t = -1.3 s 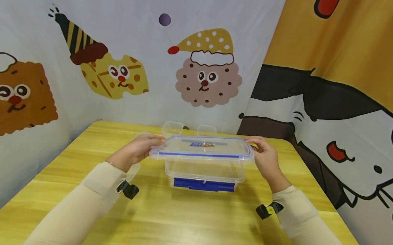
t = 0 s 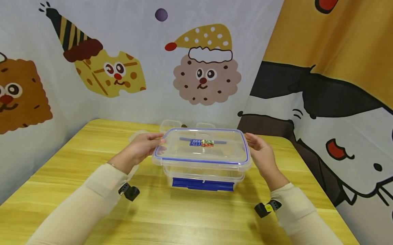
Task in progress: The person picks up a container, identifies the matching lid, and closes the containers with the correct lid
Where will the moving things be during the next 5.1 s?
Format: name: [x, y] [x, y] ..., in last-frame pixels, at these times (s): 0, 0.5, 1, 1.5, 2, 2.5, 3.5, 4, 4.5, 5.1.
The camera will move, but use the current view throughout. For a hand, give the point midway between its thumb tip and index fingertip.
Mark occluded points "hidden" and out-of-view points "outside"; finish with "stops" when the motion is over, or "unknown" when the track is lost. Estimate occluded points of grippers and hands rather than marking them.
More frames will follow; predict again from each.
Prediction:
left hand: [164, 137] [166, 136] [168, 136] [170, 137] [171, 137] [171, 138] [171, 141] stops

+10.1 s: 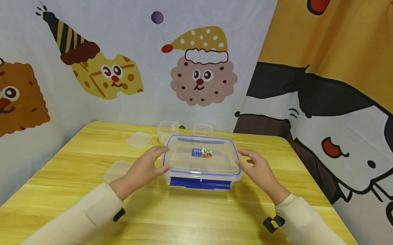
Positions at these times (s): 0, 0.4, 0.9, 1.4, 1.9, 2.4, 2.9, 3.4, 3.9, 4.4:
left hand: [171, 158] [173, 166] [176, 174] [177, 178] [179, 179] [179, 180] [178, 179] [177, 177] stops
right hand: [239, 157] [234, 166] [230, 177] [225, 182] [225, 184] [224, 184] [224, 183] [224, 183] [225, 182] [225, 179]

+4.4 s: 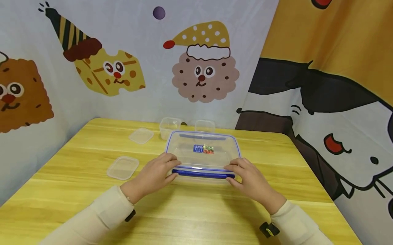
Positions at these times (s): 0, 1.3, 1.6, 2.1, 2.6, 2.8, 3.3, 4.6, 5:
left hand: [180, 170] [181, 169] [180, 168] [180, 168] [180, 166] [178, 161] [168, 151] stops

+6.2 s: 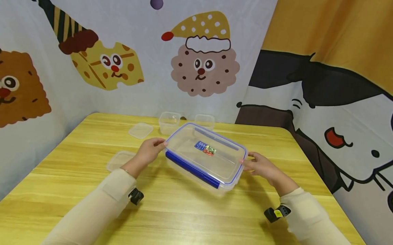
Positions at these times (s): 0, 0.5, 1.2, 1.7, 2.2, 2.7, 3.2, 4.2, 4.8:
left hand: [166, 141] [162, 140] [170, 161] [174, 161] [172, 158] [170, 154] [172, 148] [178, 139] [179, 136]
right hand: [244, 157] [247, 147] [237, 140] [234, 144] [232, 149] [232, 156] [230, 164] [227, 170] [230, 167]

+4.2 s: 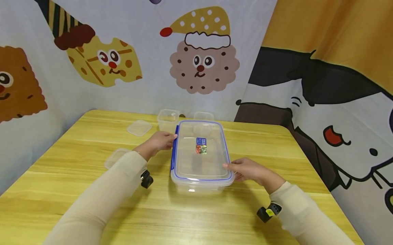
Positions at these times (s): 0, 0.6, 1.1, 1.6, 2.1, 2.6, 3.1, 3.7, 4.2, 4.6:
left hand: [177, 137] [178, 134] [174, 146] [175, 163] [176, 167] [176, 167] [169, 162] [163, 152] [161, 146] [160, 142]
right hand: [226, 168] [229, 165] [234, 147] [231, 131] [227, 128] [224, 129] [228, 132] [235, 138] [236, 143] [237, 146]

